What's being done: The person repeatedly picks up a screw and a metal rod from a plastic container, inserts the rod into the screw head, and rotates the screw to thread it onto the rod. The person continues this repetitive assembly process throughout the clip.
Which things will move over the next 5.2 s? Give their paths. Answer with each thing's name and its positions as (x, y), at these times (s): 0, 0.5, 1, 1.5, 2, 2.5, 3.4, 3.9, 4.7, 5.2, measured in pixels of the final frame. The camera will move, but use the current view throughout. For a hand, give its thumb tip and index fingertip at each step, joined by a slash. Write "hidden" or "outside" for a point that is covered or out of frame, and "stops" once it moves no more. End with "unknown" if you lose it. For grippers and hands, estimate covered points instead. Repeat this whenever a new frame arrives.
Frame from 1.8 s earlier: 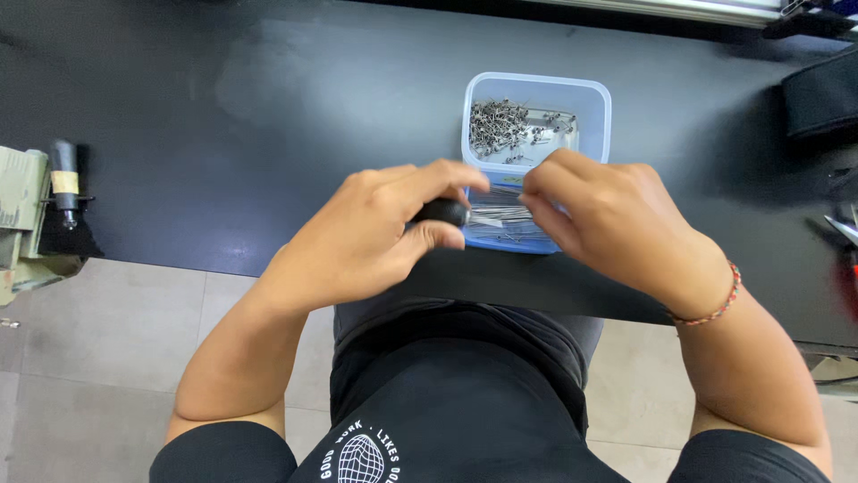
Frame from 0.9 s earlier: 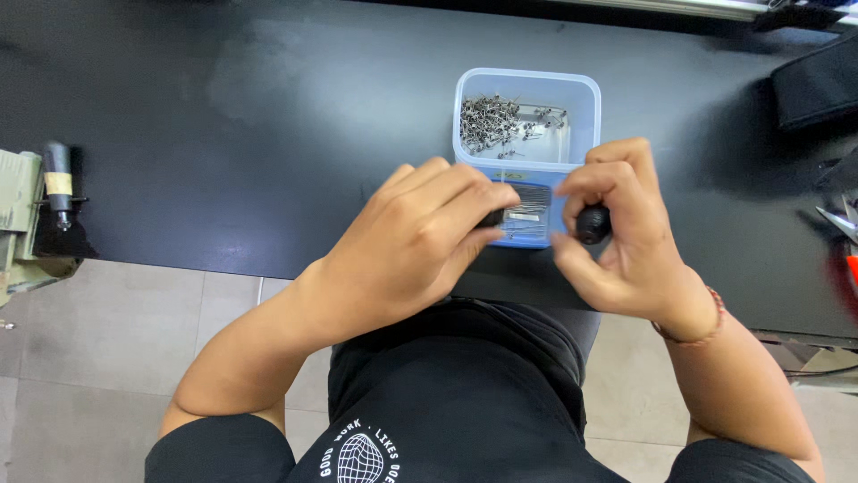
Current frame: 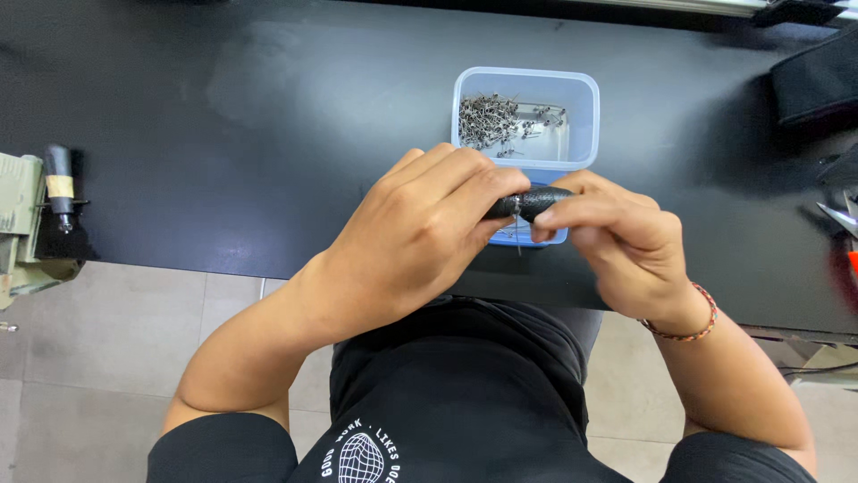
black-handled tool with metal rod tip: (499, 207) (485, 193) (490, 193) (489, 190) (486, 190) (466, 152) (470, 248) (482, 243) (496, 202) (491, 200)
black oval winding tool: (543, 203) (555, 204) (563, 205) (560, 204) (556, 207) (572, 179) hidden hidden (582, 220) (559, 201)
thin metal wire: (517, 231) (535, 234) (540, 222) (526, 208) (522, 210) hidden hidden hidden hidden hidden
left hand: (498, 214)/(514, 192) (483, 190)/(531, 183) (482, 193)/(540, 182) (480, 192)/(538, 181) (471, 193)/(541, 179) (483, 189)/(532, 75) (499, 282)/(501, 243) (505, 272)/(512, 238) (495, 210)/(508, 192) (488, 202)/(504, 184)
right hand: (578, 224)/(545, 230) (594, 192)/(548, 182) (601, 182)/(543, 194) (602, 181)/(545, 187) (594, 179)/(556, 221) (546, 191)/(570, 164) (543, 246)/(525, 248) (544, 225)/(528, 226) (584, 234)/(579, 229) (564, 225)/(574, 198)

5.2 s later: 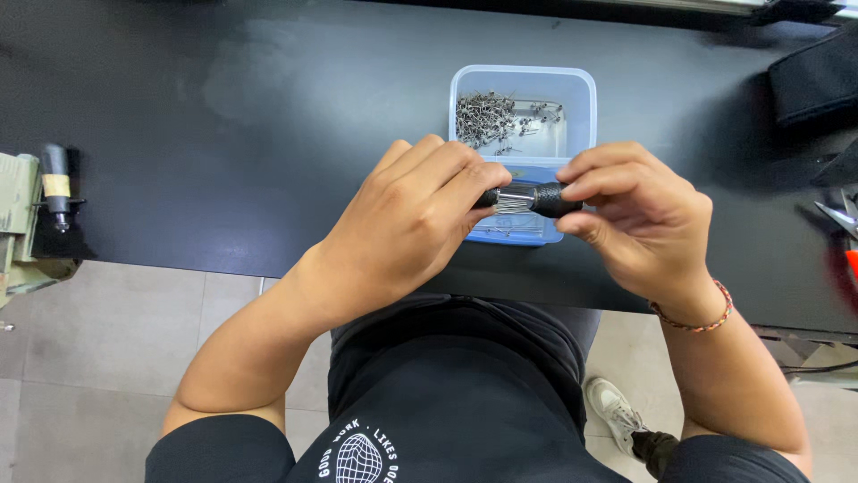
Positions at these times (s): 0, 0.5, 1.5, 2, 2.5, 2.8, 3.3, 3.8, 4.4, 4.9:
black-handled tool with metal rod tip: (487, 199) (503, 202) (483, 186) (480, 182) (453, 186) (450, 192) (459, 211) (491, 242) (500, 200) (502, 199)
black oval winding tool: (555, 200) (546, 200) (555, 200) (545, 203) (594, 196) hidden hidden hidden (596, 225) (575, 199)
thin metal wire: hidden hidden hidden hidden hidden hidden (515, 181) (571, 179) hidden hidden
left hand: (483, 200)/(499, 183) (500, 210)/(517, 184) (491, 198)/(532, 183) (493, 196)/(526, 183) (439, 177)/(452, 202) (428, 185)/(449, 212) (456, 235)/(475, 202) (508, 264)/(518, 239) (496, 204)/(510, 190) (496, 197)/(511, 185)
right hand: (560, 223)/(570, 197) (586, 228)/(546, 203) (550, 241)/(575, 176) (522, 240)/(548, 181) (573, 204)/(600, 194) (515, 200)/(546, 205) (539, 181)/(540, 180) (550, 204)/(533, 221) (601, 239)/(598, 223) (584, 220)/(585, 191)

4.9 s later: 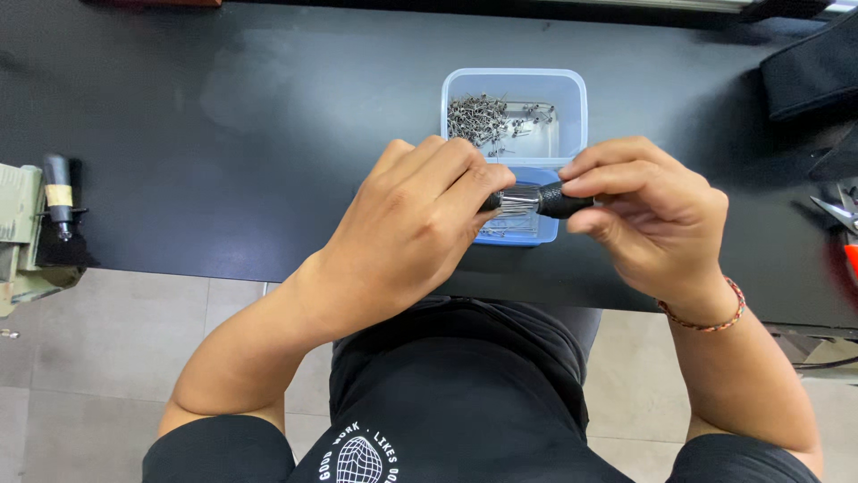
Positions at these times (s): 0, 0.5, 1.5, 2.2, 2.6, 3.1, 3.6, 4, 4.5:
black-handled tool with metal rod tip: (491, 201) (500, 201) (473, 186) (484, 195) (472, 185) (425, 127) (416, 187) (464, 251) (486, 242)
black oval winding tool: (563, 200) (541, 196) (547, 200) (545, 203) (536, 202) (577, 159) hidden hidden hidden
left hand: (486, 199)/(498, 187) (482, 205)/(506, 186) (456, 190)/(529, 173) (496, 196)/(525, 170) (469, 194)/(522, 176) (423, 135)/(468, 68) (433, 205)/(447, 159) (485, 287)/(491, 248) (499, 261)/(515, 233)
right hand: (572, 220)/(573, 192) (575, 218)/(539, 218) (567, 155)/(555, 264) (538, 227)/(558, 182) (557, 189)/(552, 162) (554, 165)/(584, 153) (522, 203)/(534, 208) (522, 236)/(510, 238) (532, 206)/(525, 198)

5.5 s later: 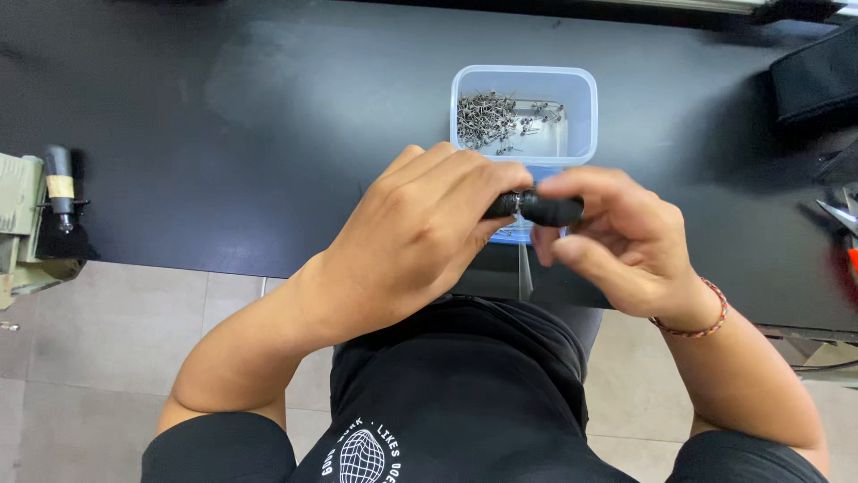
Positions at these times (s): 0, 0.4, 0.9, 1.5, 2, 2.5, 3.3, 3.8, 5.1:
black-handled tool with metal rod tip: (500, 205) (479, 190) (483, 185) (484, 178) (488, 181) (465, 146) (452, 182) (449, 157) (493, 252)
black oval winding tool: (551, 208) (554, 203) (555, 199) (552, 195) (553, 200) (576, 175) hidden hidden hidden
thin metal wire: (523, 252) (530, 234) (524, 230) (519, 202) (522, 204) hidden hidden hidden hidden
left hand: (507, 210)/(517, 190) (465, 188)/(531, 178) (472, 186)/(544, 174) (483, 184)/(525, 176) (474, 188)/(534, 180) (459, 172)/(521, 100) (467, 197)/(478, 148) (468, 171)/(477, 131) (509, 275)/(522, 248)
right hand: (560, 243)/(550, 192) (587, 158)/(565, 265) (583, 158)/(561, 259) (564, 210)/(580, 154) (588, 179)/(561, 169) (546, 185)/(571, 165) (540, 198)/(541, 211) (520, 192)/(535, 208) (539, 236)/(519, 236)

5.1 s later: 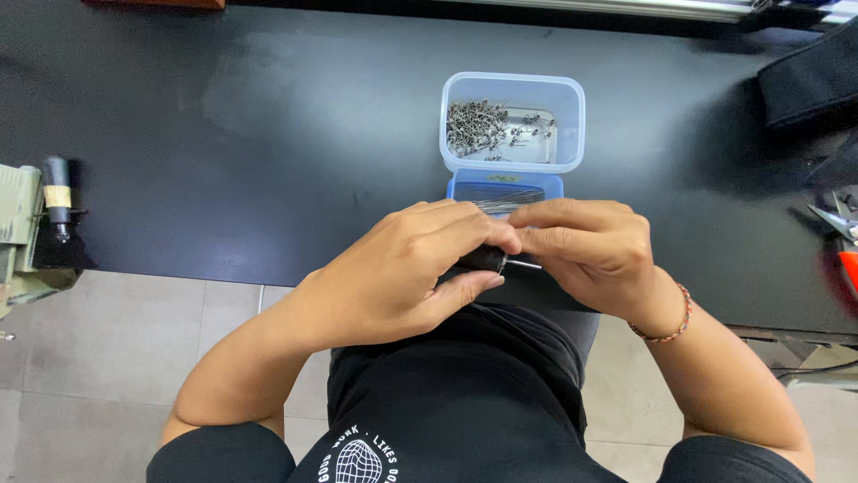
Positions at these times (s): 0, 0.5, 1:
black-handled tool with metal rod tip: (483, 258) (492, 220) (491, 222)
black oval winding tool: hidden (561, 219) (544, 224)
thin metal wire: (504, 262) (496, 179) (505, 181)
left hand: (499, 281)/(511, 253) (487, 225)/(496, 208) (487, 235)/(509, 205)
right hand: (529, 242)/(509, 242) (569, 236)/(582, 183) (546, 255)/(554, 246)

